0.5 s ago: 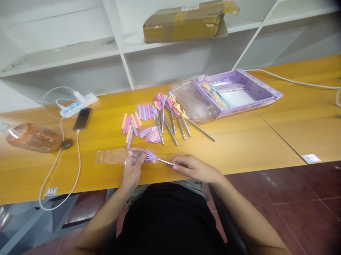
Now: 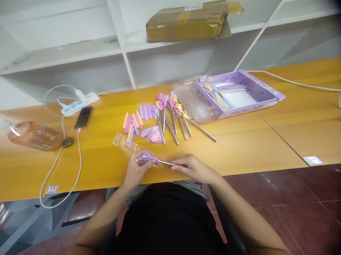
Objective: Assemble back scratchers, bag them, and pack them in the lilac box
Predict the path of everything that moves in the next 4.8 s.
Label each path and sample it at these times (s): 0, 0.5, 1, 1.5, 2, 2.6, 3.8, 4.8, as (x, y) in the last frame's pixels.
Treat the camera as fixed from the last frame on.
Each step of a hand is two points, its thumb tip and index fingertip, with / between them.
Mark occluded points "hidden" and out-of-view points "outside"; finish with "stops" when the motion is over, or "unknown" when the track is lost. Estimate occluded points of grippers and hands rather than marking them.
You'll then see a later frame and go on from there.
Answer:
purple back scratcher: (163, 162) (151, 155) (146, 159) (150, 161) (148, 159) (146, 151) (151, 150) (151, 149)
clear plastic bag: (134, 151) (123, 149) (116, 148) (128, 150) (126, 148) (140, 144) (147, 145) (146, 144)
left hand: (154, 159)/(151, 157) (138, 150)/(138, 150) (146, 157)/(146, 157) (146, 156)/(148, 158) (145, 156)/(148, 156) (167, 173)/(167, 175) (161, 166)/(160, 158) (166, 173)/(161, 163)
right hand: (170, 168)/(170, 173) (171, 162)/(165, 159) (173, 170)/(172, 167) (177, 177)/(175, 173) (174, 170)/(172, 169) (164, 178)/(163, 169) (167, 177)/(165, 176) (167, 172)/(170, 173)

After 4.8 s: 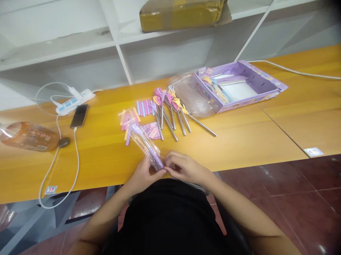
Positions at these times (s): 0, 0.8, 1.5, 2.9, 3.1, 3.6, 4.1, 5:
purple back scratcher: (149, 147) (150, 148) (152, 147) (155, 148) (158, 151) (169, 172) (156, 195) (156, 198)
clear plastic bag: (144, 141) (145, 142) (147, 142) (151, 143) (155, 148) (168, 175) (154, 195) (154, 197)
left hand: (165, 170)/(160, 160) (167, 171)/(164, 167) (167, 169)/(166, 166) (166, 170)/(167, 174) (163, 170)/(163, 176) (158, 169)/(158, 170) (145, 153)/(144, 151) (138, 152)/(147, 160)
right hand: (166, 169)/(168, 170) (163, 170)/(166, 164) (163, 171)/(174, 172) (167, 173)/(168, 178) (167, 172)/(167, 178) (162, 167)/(165, 171) (155, 153)/(163, 156) (153, 132)/(157, 131)

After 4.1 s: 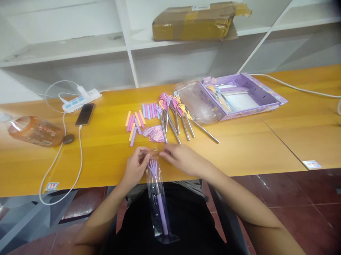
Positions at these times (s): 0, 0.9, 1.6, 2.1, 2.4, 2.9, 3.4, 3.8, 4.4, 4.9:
pink label card: hidden (159, 133) (162, 133) (155, 152) (155, 146) (155, 145) (154, 147) (154, 146) (154, 148) (154, 149)
left hand: (151, 154)/(149, 153) (145, 153)/(152, 162) (143, 150)/(145, 164) (143, 150)/(145, 162) (150, 153)/(150, 157) (153, 154)/(154, 151) (152, 154)/(153, 151) (153, 154)/(153, 152) stops
right hand: (161, 155)/(167, 159) (159, 134)/(162, 134) (158, 133)/(166, 138) (157, 156)/(168, 154) (155, 149)/(163, 148) (155, 143)/(149, 144) (154, 146)/(153, 143) (155, 143)/(148, 142) (155, 145)/(145, 144) (154, 146)/(153, 144)

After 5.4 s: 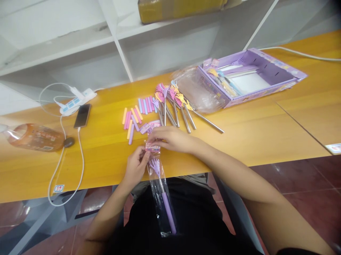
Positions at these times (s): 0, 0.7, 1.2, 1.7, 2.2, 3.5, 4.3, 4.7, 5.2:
purple back scratcher: (164, 195) (163, 194) (163, 193) (162, 193) (164, 194) (164, 196) (165, 196) (164, 195) (154, 172)
clear plastic bag: (161, 193) (160, 192) (160, 191) (160, 191) (162, 193) (162, 195) (163, 195) (162, 193) (151, 171)
pink label card: (152, 148) (150, 151) (151, 151) (151, 152) (150, 152) (152, 151) (152, 152) (149, 154) (116, 148)
left hand: (150, 151)/(150, 153) (146, 149)/(148, 149) (146, 148)/(148, 150) (146, 149)/(148, 150) (149, 152)/(149, 153) (147, 151)/(149, 151) (152, 153)/(150, 151) (157, 162)/(151, 146) (126, 150)/(124, 142)
right hand: (151, 145)/(148, 145) (152, 143)/(151, 147) (152, 144)/(153, 149) (150, 143)/(148, 138) (151, 155)/(153, 155) (154, 157)/(160, 156) (156, 157)/(161, 155) (151, 146)/(158, 148) (153, 179)/(159, 174)

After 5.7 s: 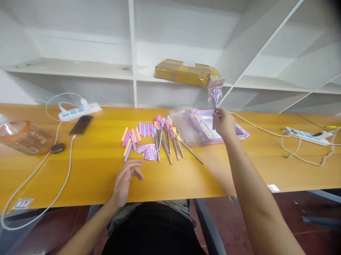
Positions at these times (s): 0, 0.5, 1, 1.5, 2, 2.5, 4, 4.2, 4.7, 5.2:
purple back scratcher: (215, 108) (204, 126) (202, 123) (205, 125) stops
clear plastic bag: (215, 105) (203, 125) (202, 123) (205, 125) stops
pink label card: (216, 84) (195, 112) stops
yellow handle grip: (125, 134) (125, 134) (125, 134) (125, 134) (125, 133) (116, 133) (154, 183) (154, 182) (148, 185) (147, 189)
yellow-claw telescopic scratcher rod: (179, 145) (179, 145) (179, 145) (179, 145) (179, 145) (186, 143) (185, 177) (184, 177) (180, 183) (172, 191)
left hand: (129, 170)/(141, 166) (138, 174)/(146, 178) (134, 176)/(136, 181) (122, 130)/(122, 129) (123, 133)/(121, 131) (116, 138)/(117, 140) (151, 184)/(156, 182) (150, 183)/(155, 182) (145, 186)/(151, 184) (143, 192)/(150, 189)
right hand: (212, 116)/(211, 113) (211, 129)/(207, 128) (207, 129)/(202, 129) (189, 139)/(186, 141) (177, 143)/(181, 147) (182, 138)/(183, 142) (195, 167)/(186, 175) (195, 168)/(185, 176) (194, 174)/(184, 183) (183, 183)/(173, 193)

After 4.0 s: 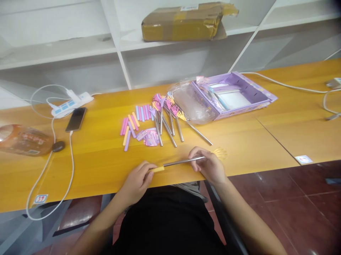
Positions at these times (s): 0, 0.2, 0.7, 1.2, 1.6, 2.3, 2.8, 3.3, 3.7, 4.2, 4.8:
yellow handle grip: (157, 170) (156, 168) (150, 172) (150, 176) (150, 174) (146, 175) (145, 177) (142, 182) (150, 173) (128, 177) (98, 182)
yellow-claw telescopic scratcher rod: (189, 161) (189, 161) (184, 168) (176, 177) (172, 174) (166, 174) (162, 178) (168, 178) (168, 173) (167, 183) (191, 168)
left hand: (152, 171)/(158, 169) (152, 170)/(157, 168) (146, 174)/(153, 172) (146, 179)/(152, 176) (148, 176)/(151, 174) (138, 171)/(142, 170) (138, 171)/(144, 172) (121, 179)/(139, 174) (141, 182)/(146, 179) (161, 184)/(156, 188) (113, 180)/(109, 184)
right hand: (200, 149)/(191, 158) (200, 150)/(190, 160) (200, 158)/(189, 168) (186, 169)/(176, 180) (183, 165)/(171, 172) (180, 166)/(171, 175) (173, 174)/(165, 180) (180, 168)/(174, 178) (177, 165)/(172, 172) (173, 173)/(168, 184) (271, 147)/(271, 157)

